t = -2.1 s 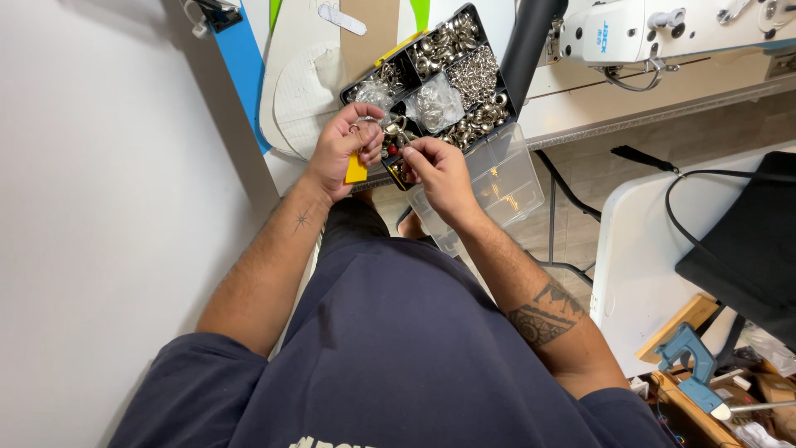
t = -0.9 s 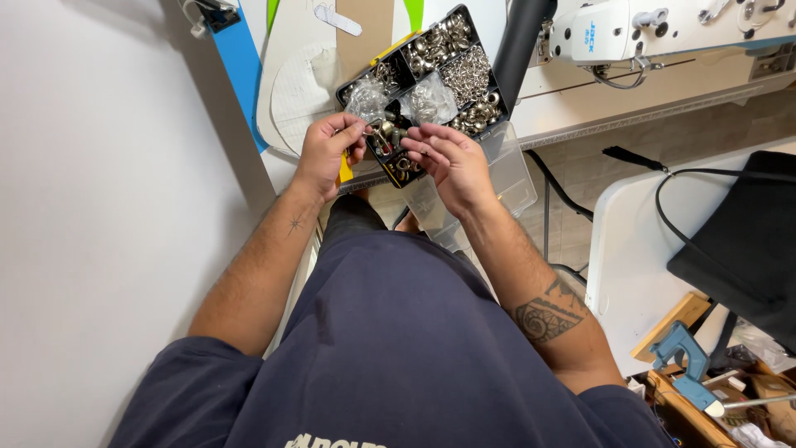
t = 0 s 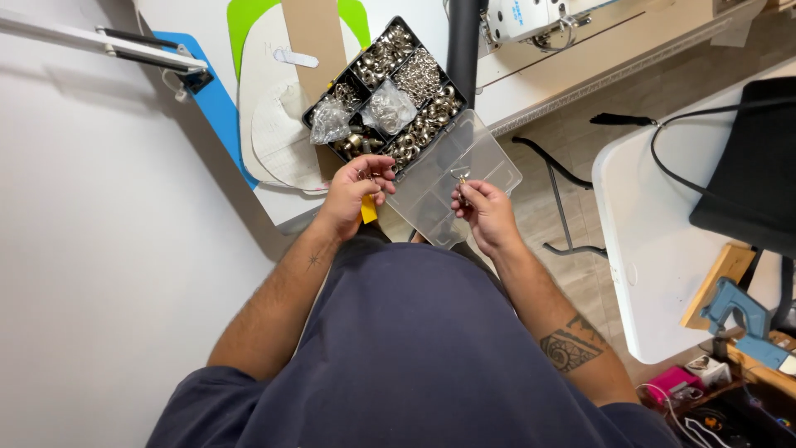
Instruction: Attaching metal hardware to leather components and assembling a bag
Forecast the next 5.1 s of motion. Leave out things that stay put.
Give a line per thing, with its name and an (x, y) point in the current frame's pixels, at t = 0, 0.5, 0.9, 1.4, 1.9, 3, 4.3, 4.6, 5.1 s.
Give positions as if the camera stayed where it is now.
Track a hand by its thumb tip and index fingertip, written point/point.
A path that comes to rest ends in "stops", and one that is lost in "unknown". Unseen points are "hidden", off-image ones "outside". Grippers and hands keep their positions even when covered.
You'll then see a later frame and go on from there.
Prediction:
yellow square piece: (368, 210) (421, 237) (515, 280) (576, 292) hidden (688, 247) stops
silver swivel clasp: (460, 182) (575, 232) (651, 276) (657, 283) stops
silver swivel clasp: (371, 178) (515, 239) (605, 278) (664, 292) (722, 323) (706, 324) (660, 299) stops
left hand: (380, 188)/(391, 161) (426, 221)/(443, 200) (497, 254)/(508, 243) (545, 267)/(557, 257) (605, 290)/(627, 271) (614, 253)/(610, 241) (354, 163)/(345, 144) (348, 141)/(333, 98) (331, 126)/(330, 102)
right hand: (462, 188)/(459, 187) (574, 236)/(572, 236) (643, 277)/(641, 277) (664, 314)/(668, 299) (619, 283)/(614, 272) (652, 315)/(655, 313) (515, 224)/(513, 218) (483, 229)/(480, 225) (490, 226)/(487, 222)

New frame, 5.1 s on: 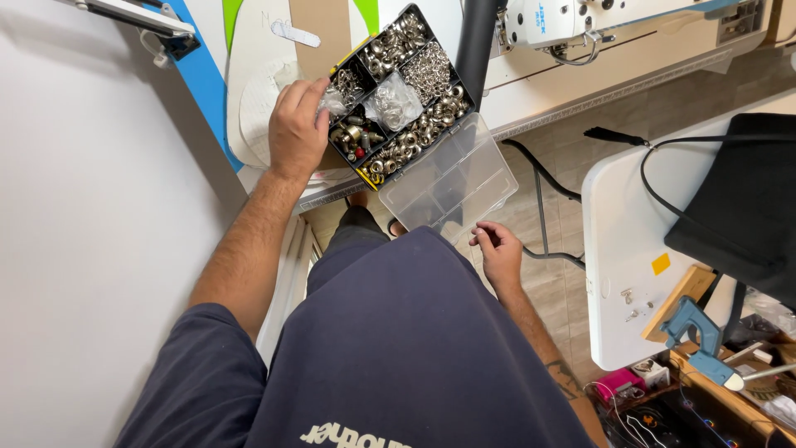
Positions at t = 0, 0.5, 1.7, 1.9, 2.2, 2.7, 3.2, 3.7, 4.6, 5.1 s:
clear bag of silver hardware: (331, 100) (325, 101) (350, 99) (344, 95) (342, 100) (334, 92) (327, 99) (321, 92) (293, 131) (281, 136)
small black leather tab: (490, 235) (497, 233) (490, 239) (485, 241) (489, 241) (499, 242) (495, 238) (487, 227) (430, 187) (410, 177)
left hand: (324, 107)/(326, 79) (302, 104)/(317, 89) (329, 107)/(340, 98) (319, 110)/(331, 104) (329, 112)/(336, 106) (326, 98)/(333, 86) (318, 101)/(318, 85) (313, 95)/(305, 81) (287, 135)/(274, 124) (277, 142)/(265, 130)
right hand: (480, 230)/(477, 225) (486, 227)/(484, 223) (480, 233)/(477, 228) (476, 236)/(474, 230) (479, 236)/(478, 229) (486, 235)/(483, 232) (483, 232)/(480, 228) (474, 224)/(471, 219) (418, 182)/(412, 183) (396, 170)/(390, 174)

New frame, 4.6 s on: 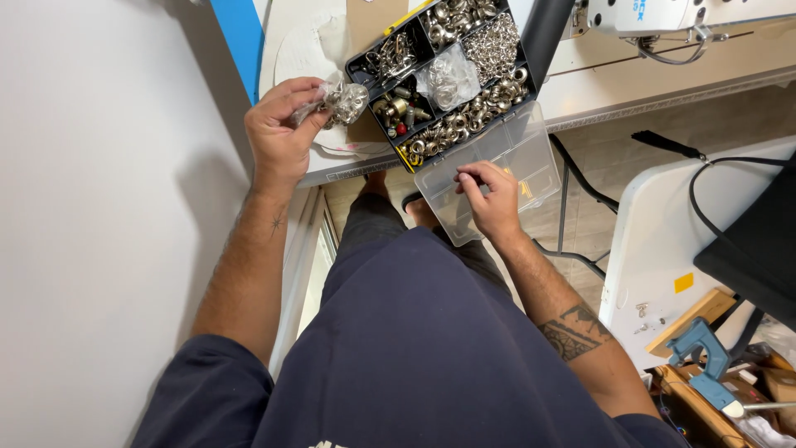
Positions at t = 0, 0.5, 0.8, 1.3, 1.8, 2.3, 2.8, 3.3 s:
clear bag of silver hardware: (343, 102) (330, 108) (325, 105) (324, 102) stops
small black leather tab: (475, 180) (457, 168) (449, 166) (446, 166) (445, 161) hidden hidden hidden
left hand: (334, 106)/(323, 91) (322, 112)/(312, 98) (318, 109)/(306, 96) (315, 106)/(305, 92) (318, 104)/(307, 90) (317, 106)/(306, 92) (320, 105)/(307, 90) (316, 101)/(301, 87)
right hand: (464, 173)/(456, 173) (443, 158)/(436, 162) (434, 156)/(428, 158) (429, 157)/(424, 157) (427, 152)/(422, 153) (406, 104)/(403, 102) (386, 76)/(385, 67) (396, 57)/(395, 59)

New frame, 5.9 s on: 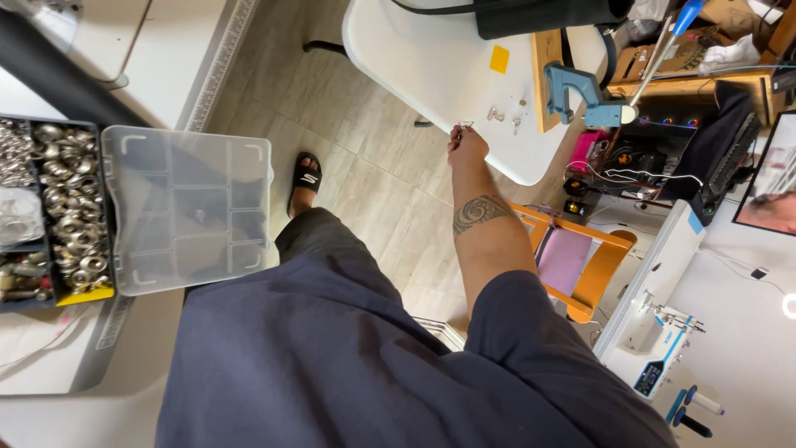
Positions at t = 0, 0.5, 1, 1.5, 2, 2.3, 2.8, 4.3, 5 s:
clear bag of metal rings: (17, 214) (17, 214) (17, 214) (17, 214) (17, 214) (17, 214) (17, 214) outside outside
right hand: (468, 127)/(468, 122) (503, 137)/(514, 126) (447, 113)/(441, 99) outside outside outside outside outside outside

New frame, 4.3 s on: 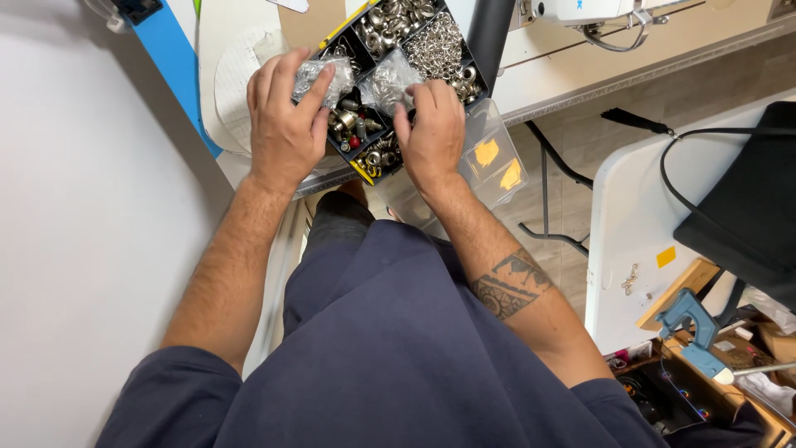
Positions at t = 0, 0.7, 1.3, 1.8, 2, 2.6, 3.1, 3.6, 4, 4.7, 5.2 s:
clear bag of metal rings: (392, 82) (397, 83) (409, 74) (409, 87) (399, 102) (397, 110) (405, 100) (398, 111) (383, 92) (407, 102) (417, 102)
left hand: (323, 107)/(328, 64) (306, 104)/(314, 80) (380, 84)/(379, 94) (373, 80)/(371, 91) (362, 84)/(363, 90) (365, 97)/(374, 96) (394, 114)/(397, 123) (373, 142)/(359, 145) (369, 128)/(365, 128) (372, 122)/(370, 137) (371, 150)/(397, 125)
right hand: (396, 106)/(409, 95) (419, 76)/(421, 74) (427, 79)/(428, 76) (435, 110)/(427, 108) (419, 126)/(423, 133) (420, 91)/(423, 94) (418, 136)/(420, 145) (436, 142)/(433, 149) (403, 123)/(387, 120) (425, 130)/(442, 148) (416, 129)/(405, 113)

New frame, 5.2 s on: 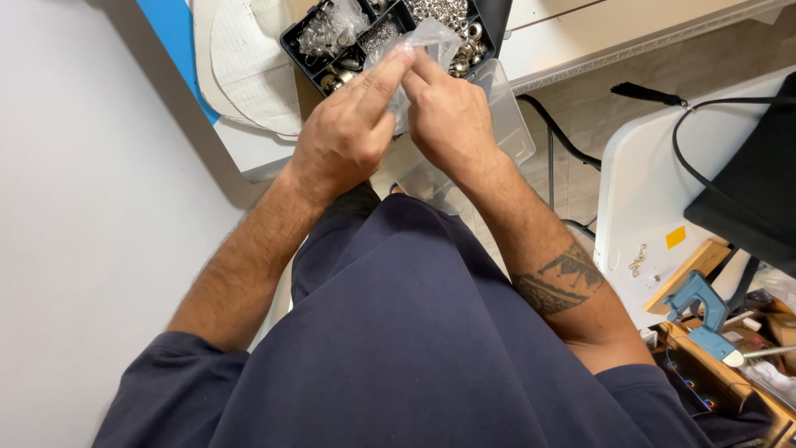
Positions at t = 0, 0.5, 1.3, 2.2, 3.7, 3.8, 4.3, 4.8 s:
clear bag of metal rings: (420, 56) (400, 55) (421, 62) (403, 33) (396, 43) stops
black organizer box with clear lid: (410, 77) (410, 77) (410, 77) (410, 77) (410, 77) (410, 77) (419, 82) (447, 90)
left hand: (372, 96)/(399, 70) (384, 124)/(405, 95) (411, 50)/(418, 30) (433, 101)/(445, 86) outside outside (367, 27)/(365, 34) (330, 44)/(335, 50)
right hand: (419, 84)/(408, 68) (413, 57)/(405, 52) (491, 82)/(483, 72) (504, 198)/(498, 188) (495, 186)/(487, 186) (492, 184)/(482, 185) (494, 179)/(491, 175) (520, 199)/(518, 183)

